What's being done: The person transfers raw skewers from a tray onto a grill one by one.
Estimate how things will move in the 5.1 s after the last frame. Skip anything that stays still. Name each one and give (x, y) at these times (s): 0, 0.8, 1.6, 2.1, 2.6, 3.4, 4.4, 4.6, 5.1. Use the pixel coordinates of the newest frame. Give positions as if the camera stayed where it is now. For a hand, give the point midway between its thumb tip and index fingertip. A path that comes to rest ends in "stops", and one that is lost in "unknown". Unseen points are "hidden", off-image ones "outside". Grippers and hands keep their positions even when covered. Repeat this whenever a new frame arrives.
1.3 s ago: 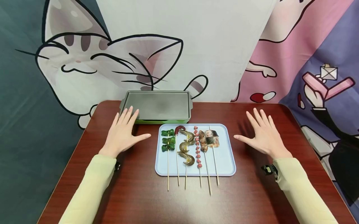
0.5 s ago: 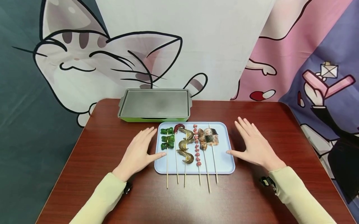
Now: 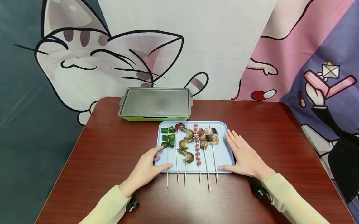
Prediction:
green pepper skewer: (168, 144) (168, 144) (167, 143) (167, 140) (163, 124) (130, 102) stops
left hand: (167, 155) (167, 162) (165, 161) (162, 161) (157, 147) (127, 119) (122, 110) (128, 112) (152, 130)

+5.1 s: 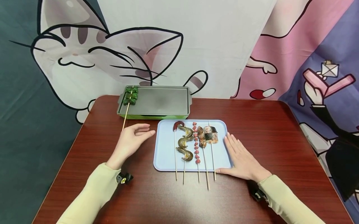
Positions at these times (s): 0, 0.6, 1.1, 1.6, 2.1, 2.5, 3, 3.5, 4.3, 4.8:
red octopus tentacle skewer: (175, 144) (175, 144) (175, 144) (175, 144) (173, 144) (172, 143) (172, 141) (173, 138) (153, 112) (141, 104)
left hand: (151, 129) (166, 147) (174, 153) (176, 156) (174, 156) (172, 155) (171, 156) (168, 155) (150, 130) (139, 118)

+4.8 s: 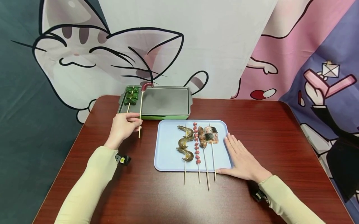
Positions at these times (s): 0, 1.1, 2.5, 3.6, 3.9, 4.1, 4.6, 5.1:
left hand: (139, 118) (133, 114) (173, 155) (188, 171) (188, 172) (186, 172) (181, 169) (180, 168)

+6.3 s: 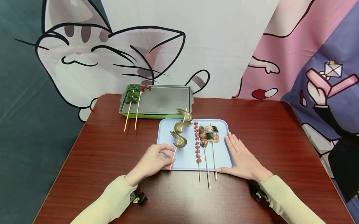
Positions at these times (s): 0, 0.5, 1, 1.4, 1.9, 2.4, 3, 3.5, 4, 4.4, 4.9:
shrimp skewer: (181, 127) (160, 105) (154, 101) stops
left hand: (174, 156) (159, 133) (154, 123) (153, 120) (152, 119) (149, 113) (164, 121) (182, 145) (193, 160) (199, 168) (202, 170)

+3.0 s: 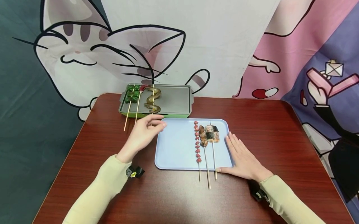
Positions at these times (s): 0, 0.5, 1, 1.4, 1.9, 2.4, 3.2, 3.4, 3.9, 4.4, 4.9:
small red sausage skewer: (197, 144) (197, 144) (197, 144) (197, 144) (198, 145) (196, 143) (194, 139) (193, 138) (187, 126) (173, 106) (164, 103)
left hand: (164, 121) (182, 145) (193, 160) (199, 168) (202, 170) (199, 171) (192, 168) (190, 168) (184, 156) (172, 136) (164, 126)

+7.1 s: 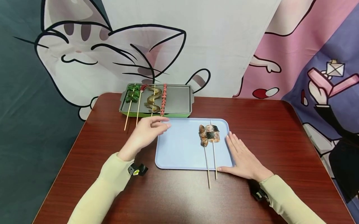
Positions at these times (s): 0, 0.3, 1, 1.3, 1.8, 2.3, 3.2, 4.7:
brown meat skewer: (204, 142) (204, 142) (204, 142) (204, 142) (203, 142) (202, 141) (204, 134) (173, 94)
left hand: (169, 123) (181, 134) (202, 158) (207, 160) (207, 161) (203, 164) (198, 161) (173, 109)

